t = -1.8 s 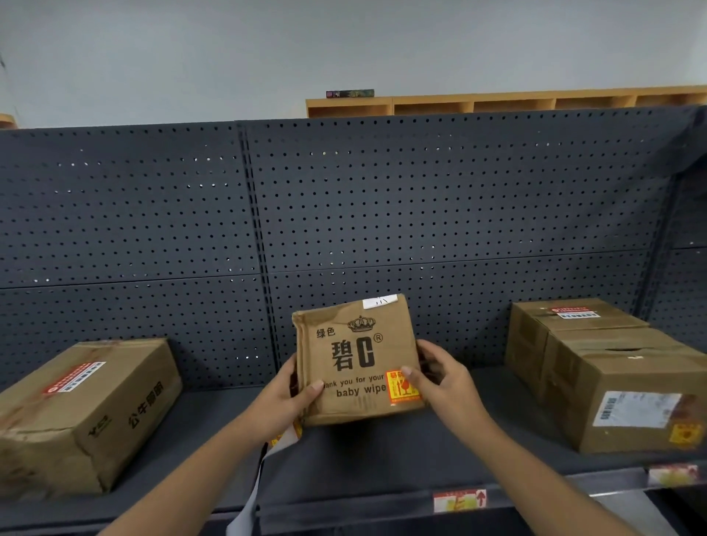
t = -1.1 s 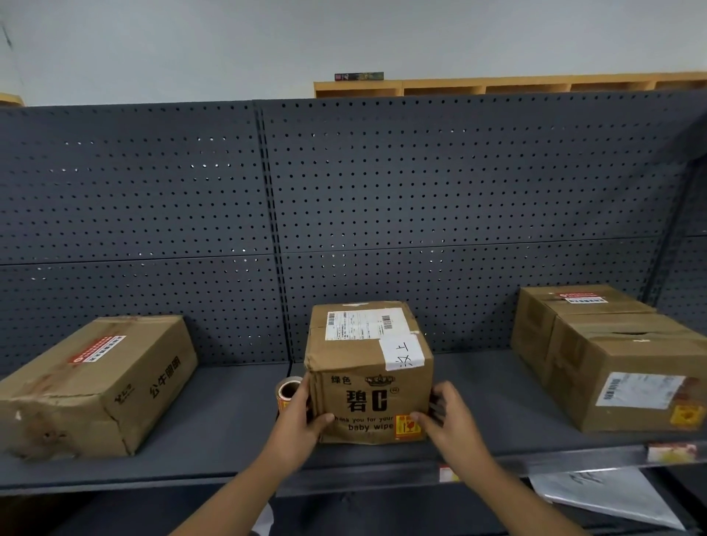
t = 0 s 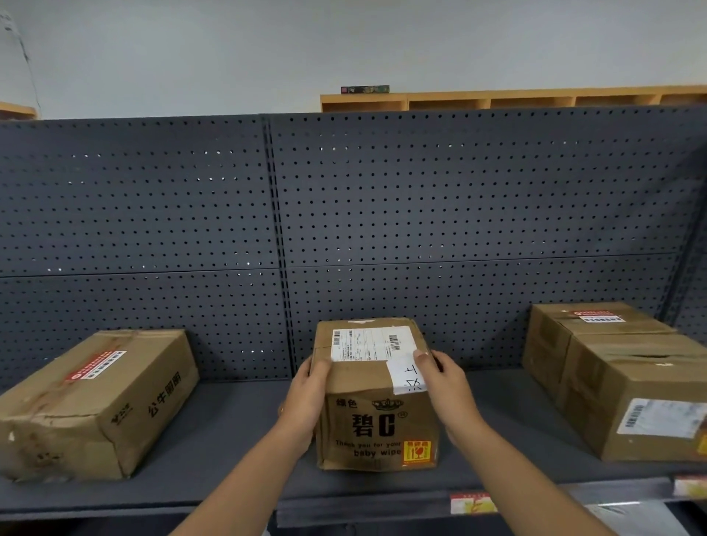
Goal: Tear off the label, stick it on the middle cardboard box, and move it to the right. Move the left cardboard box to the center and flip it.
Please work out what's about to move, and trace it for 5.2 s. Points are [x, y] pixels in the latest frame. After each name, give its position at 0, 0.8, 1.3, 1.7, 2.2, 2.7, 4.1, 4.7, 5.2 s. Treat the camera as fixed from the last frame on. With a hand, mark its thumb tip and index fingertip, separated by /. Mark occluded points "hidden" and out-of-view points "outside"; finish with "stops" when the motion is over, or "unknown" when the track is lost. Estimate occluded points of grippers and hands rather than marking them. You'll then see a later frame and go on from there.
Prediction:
baby wipes cardboard box: [373, 395] [430, 372] [488, 366] [504, 365] [510, 370] [515, 369] stops
long cardboard box with red-printed tape: [99, 402] [99, 402] [99, 402] [99, 402] [99, 402] [99, 402] [99, 402] [99, 402] [68, 406]
left hand: [329, 355]/[330, 353] [395, 332]/[391, 327] [460, 326]/[456, 320] [483, 325]/[479, 319] [487, 328]/[484, 322] [489, 327]/[475, 313] [275, 367]/[267, 344] [77, 387]/[77, 371] [3, 385]/outside
right hand: [419, 349]/[414, 354] [477, 321]/[486, 318] [531, 323]/[541, 324] [547, 320]/[548, 308] [535, 327]/[546, 326] [543, 325]/[539, 311] [366, 366]/[368, 347] [176, 375]/[186, 362] [105, 377]/[122, 370]

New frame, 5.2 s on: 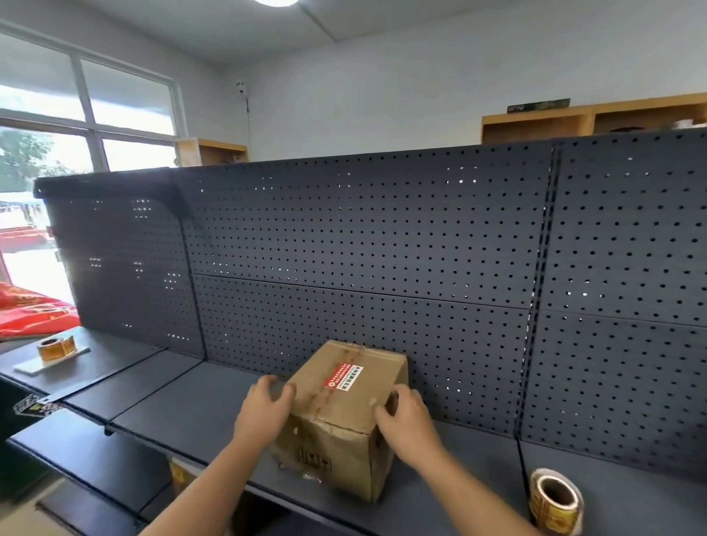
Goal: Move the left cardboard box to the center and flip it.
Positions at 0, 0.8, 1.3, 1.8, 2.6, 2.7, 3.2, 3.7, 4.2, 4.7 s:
long cardboard box with red-printed tape: [340, 418] [354, 414] [452, 418] [665, 471] outside outside outside outside outside outside
left hand: [294, 383]/[277, 377] [302, 390]/[313, 401] [391, 388]/[400, 391] [586, 436]/[598, 430] [693, 501]/[664, 457] [696, 501]/[686, 465] [697, 507]/[691, 477] [700, 507]/[692, 478] [634, 461]/[621, 444] [690, 499]/[643, 468]
right hand: [374, 398]/[383, 394] [382, 400]/[387, 394] [510, 399]/[494, 383] outside outside outside outside outside outside outside

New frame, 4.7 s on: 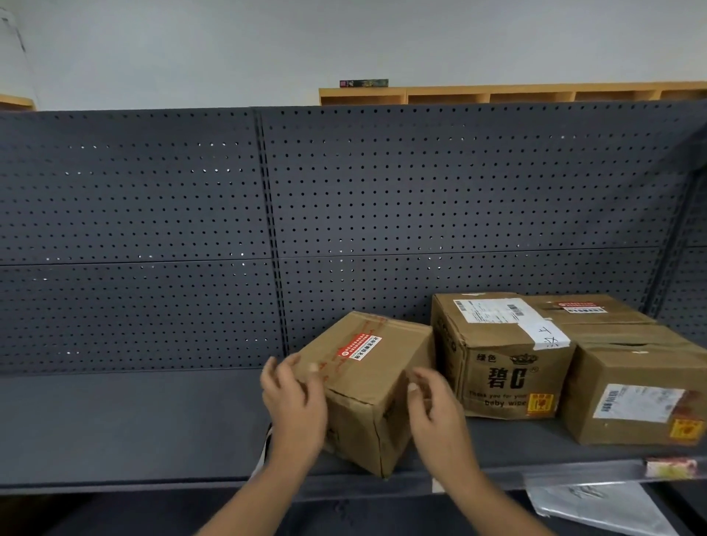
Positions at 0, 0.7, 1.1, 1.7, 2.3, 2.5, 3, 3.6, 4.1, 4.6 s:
long cardboard box with red-printed tape: [362, 387] [359, 379] [361, 382] [378, 386] [377, 377] [377, 374] [374, 372] [373, 341] [375, 359] [375, 359]
left hand: [311, 366]/[301, 356] [395, 417]/[351, 378] [357, 394]/[326, 350] [333, 391]/[325, 351] [329, 394]/[334, 353] [332, 394]/[336, 356] [340, 402]/[322, 367] [320, 316]/[318, 320] [331, 310]/[331, 331] [320, 302]/[319, 321]
right hand: [411, 383]/[409, 368] [401, 338]/[413, 329] [400, 335]/[412, 324] [429, 365]/[425, 345] [429, 383]/[426, 371] [425, 381]/[424, 366] [422, 393]/[427, 375] [436, 314]/[429, 323] [424, 317]/[426, 323] [419, 310]/[418, 316]

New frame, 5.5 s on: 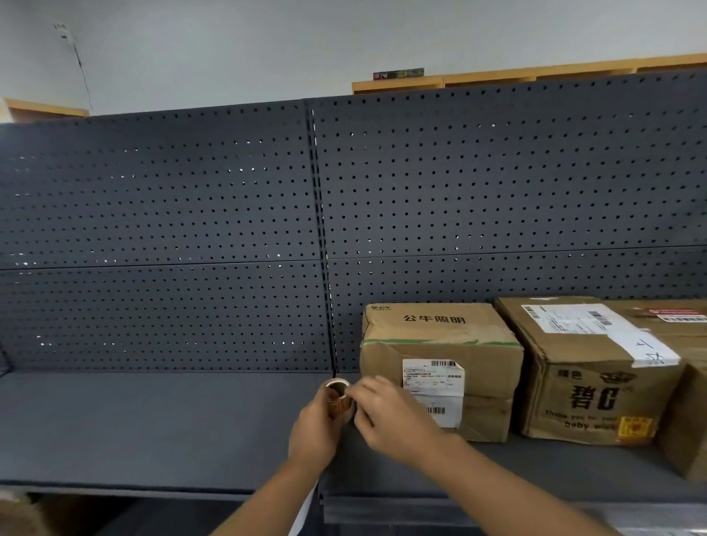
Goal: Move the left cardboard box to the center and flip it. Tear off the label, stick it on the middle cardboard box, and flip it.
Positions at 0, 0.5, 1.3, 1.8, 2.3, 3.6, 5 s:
left hand: [346, 412]/[344, 391] [327, 421]/[329, 415] [320, 423]/[331, 407] [333, 423]/[344, 413] [320, 422]/[340, 419] [315, 408]/[325, 398] [336, 394]/[339, 395]
right hand: [359, 404]/[347, 391] [360, 421]/[356, 424] [340, 409]/[338, 406] [344, 411]/[342, 417] [340, 409]/[340, 413] [353, 413]/[354, 426] [362, 391]/[360, 395]

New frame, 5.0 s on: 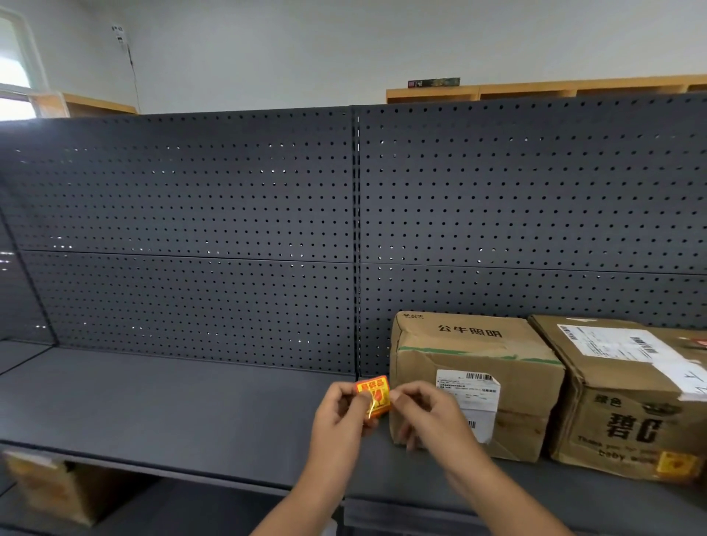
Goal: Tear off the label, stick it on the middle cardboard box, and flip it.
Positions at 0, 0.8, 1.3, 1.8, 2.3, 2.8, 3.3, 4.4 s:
yellow and red fragile sticker: [374, 397] [490, 363] [550, 327] [546, 344] [542, 348] [541, 350] [539, 352] [537, 357]
left hand: [366, 397]/[369, 399] [472, 356]/[468, 354] [527, 324]/[502, 306] [524, 341]/[511, 330] [520, 348]/[514, 337] [524, 351]/[513, 340] [518, 350]/[502, 323] [508, 340]/[506, 333]
right hand: [392, 397]/[390, 401] [492, 363]/[495, 371] [549, 326]/[548, 332] [546, 341]/[541, 349] [543, 342]/[540, 354] [527, 352]/[545, 355] [521, 356]/[543, 355] [533, 347]/[534, 339]

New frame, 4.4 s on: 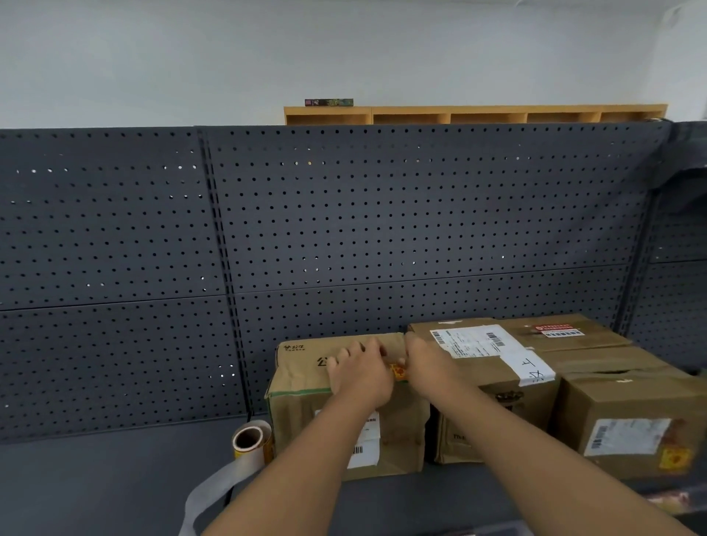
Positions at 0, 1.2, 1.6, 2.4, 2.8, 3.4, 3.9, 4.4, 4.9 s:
long cardboard box with red-printed tape: [347, 406] [347, 406] [347, 406] [347, 406] [352, 409] [341, 385] [344, 399] [345, 399] [336, 395]
left hand: [381, 355]/[381, 348] [380, 351]/[386, 348] [379, 359]/[388, 348] [345, 342]/[353, 336] [318, 356]/[287, 342] [257, 375]/[258, 375] [265, 422]/[288, 440] [274, 322]/[286, 325] [278, 342]/[274, 321]
right hand: [404, 358]/[405, 350] [409, 360]/[413, 357] [409, 364]/[408, 357] [420, 351]/[416, 363] [402, 358]/[420, 384] [345, 319]/[337, 308] [286, 371]/[295, 363] [392, 321]/[388, 315] [387, 340]/[377, 347]

